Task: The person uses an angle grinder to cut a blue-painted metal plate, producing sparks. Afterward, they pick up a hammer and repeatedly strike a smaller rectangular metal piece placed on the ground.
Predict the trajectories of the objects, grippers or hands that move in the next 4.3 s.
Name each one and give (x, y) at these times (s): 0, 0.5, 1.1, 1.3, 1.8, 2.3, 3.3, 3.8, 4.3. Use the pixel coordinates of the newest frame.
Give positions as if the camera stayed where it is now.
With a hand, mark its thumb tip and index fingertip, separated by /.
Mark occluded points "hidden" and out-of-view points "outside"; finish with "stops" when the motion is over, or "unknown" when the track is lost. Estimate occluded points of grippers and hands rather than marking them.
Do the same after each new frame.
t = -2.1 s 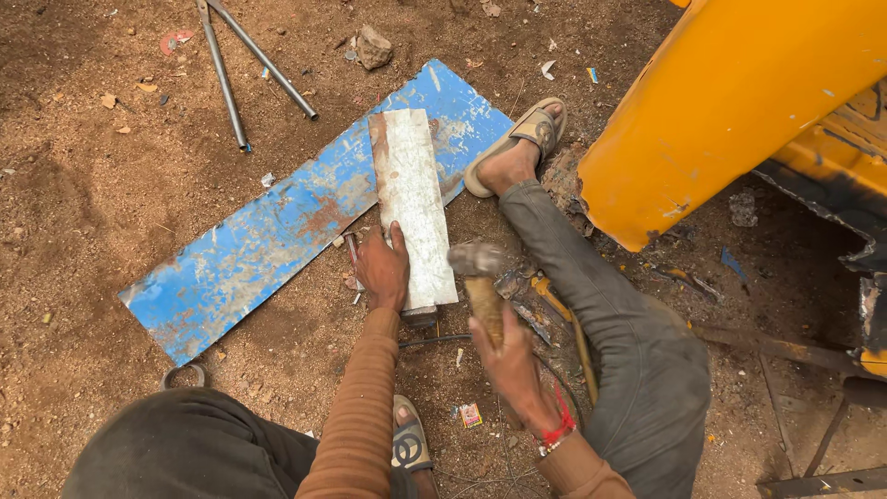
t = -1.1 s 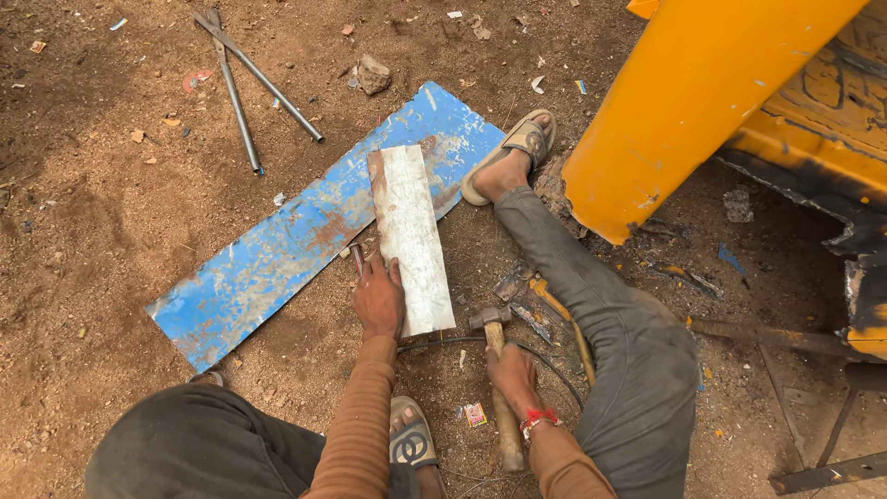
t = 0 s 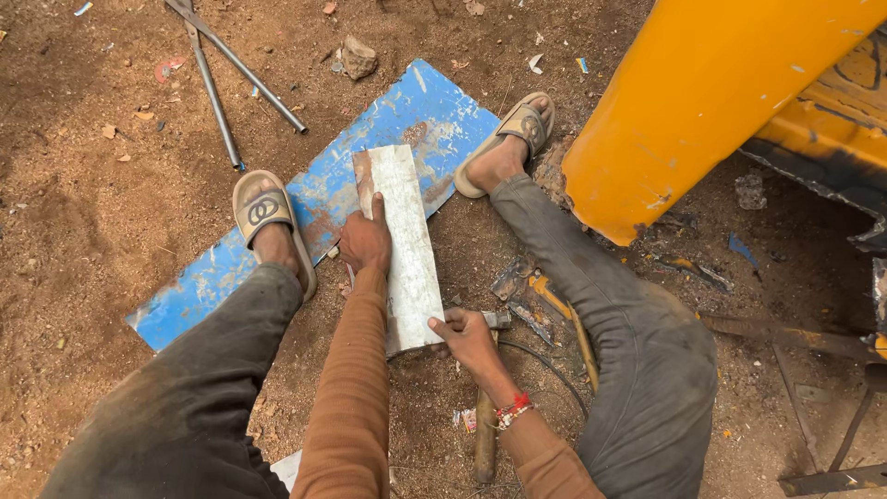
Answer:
hammer with wooden handle: (486, 381) (486, 381) (495, 379) (570, 324) (531, 328) (511, 290) (547, 346) (470, 343) (471, 339)
rectangular silver metal sheet: (399, 249) (404, 241) (404, 239) (407, 241) (406, 239) (406, 256) (409, 271) stops
left hand: (380, 194)/(368, 218) (378, 187)/(368, 210) (372, 189)/(373, 212) (370, 191)/(375, 212) (373, 199)/(375, 221) (370, 212)/(374, 231) (381, 205)/(372, 223) (384, 207)/(376, 232) (389, 208)/(383, 234)
right hand: (437, 323)/(436, 327) (473, 393)/(495, 374) (477, 368)/(487, 362) (527, 342)/(544, 324) (510, 352)/(520, 340) (476, 302)/(492, 287) (516, 374)/(528, 358) (466, 373)/(478, 352) (471, 355)/(481, 332)

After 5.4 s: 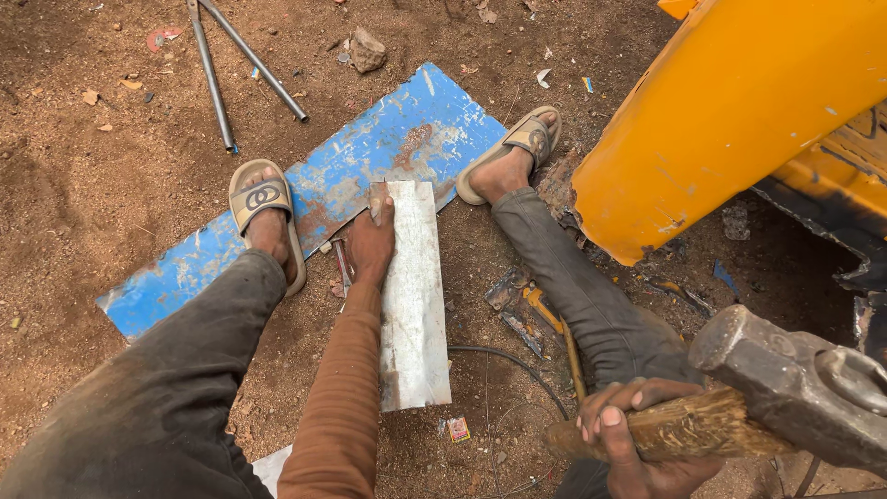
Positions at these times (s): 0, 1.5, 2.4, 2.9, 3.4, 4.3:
hammer with wooden handle: (700, 423) (515, 343) (523, 344) (754, 363) (544, 320) (482, 374)
rectangular silver metal sheet: (413, 295) (415, 308) (416, 314) stops
left hand: (391, 200)/(379, 225) (372, 204)/(369, 212) (398, 218)/(391, 241) (398, 221)/(392, 241) (398, 223)/(388, 223) (362, 223)/(364, 231)
right hand: (617, 400)/(646, 393) (498, 365)/(504, 345) (504, 366)/(510, 347) (660, 332)/(688, 332) (523, 341)/(529, 326) (435, 341)/(439, 335)

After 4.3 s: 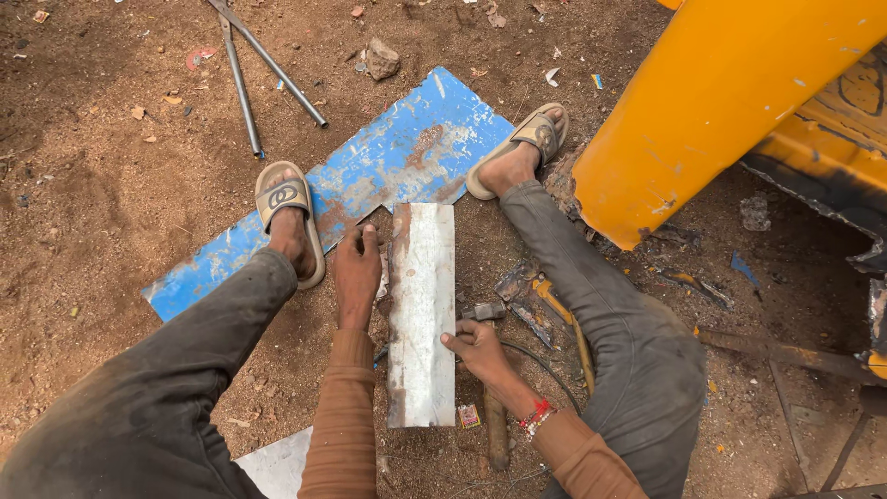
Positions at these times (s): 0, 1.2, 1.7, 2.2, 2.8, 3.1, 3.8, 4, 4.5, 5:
hammer with wooden handle: (492, 374) (492, 374) (492, 374) (492, 374) (493, 360) (560, 324) (547, 336) (515, 347) (506, 351) (506, 351)
rectangular silver metal sheet: (421, 315) (423, 364) (426, 359) (422, 363) (422, 365) (425, 371) (383, 362) (400, 340) (399, 325) (415, 347)
left hand: (368, 226)/(370, 234) (391, 254)/(383, 248) (389, 243)/(376, 239) (389, 243)/(378, 241) (389, 246)/(381, 244) (389, 250)/(379, 250) (389, 246)/(374, 248) (379, 249)/(381, 256) (365, 265)/(368, 262) (323, 245)/(336, 276)
right hand: (442, 338)/(446, 332) (449, 381)/(450, 379) (448, 378)/(446, 379) (473, 367)/(498, 350) (480, 347)/(480, 354) (535, 352)/(543, 335) (527, 354)/(533, 345) (497, 353)/(502, 350) (380, 400)/(385, 385) (435, 348)/(430, 348)

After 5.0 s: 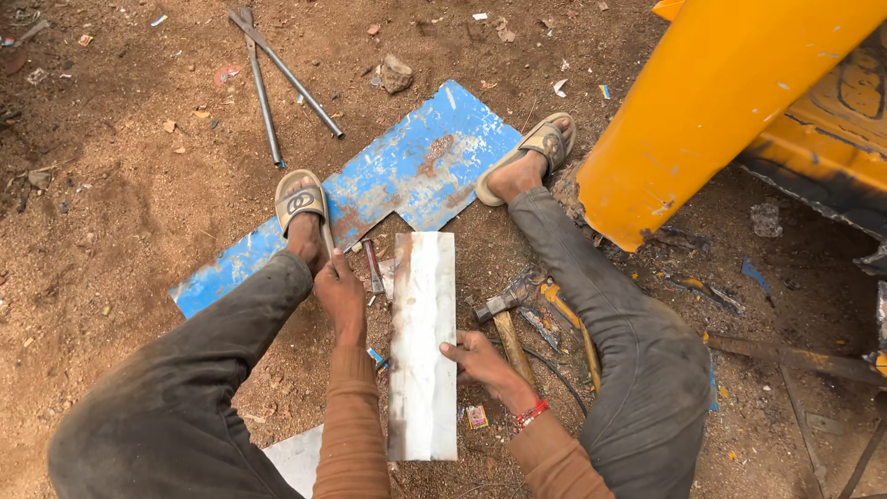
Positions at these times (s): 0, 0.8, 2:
hammer with wooden handle: (513, 349) (513, 349) (530, 287)
rectangular silver metal sheet: (423, 347) (435, 360) (435, 362)
left hand: (335, 248)/(348, 278) (406, 215)/(401, 227) (399, 214)/(394, 223)
right hand: (441, 347)/(437, 348) (446, 356)/(444, 361) (509, 307)/(520, 290)

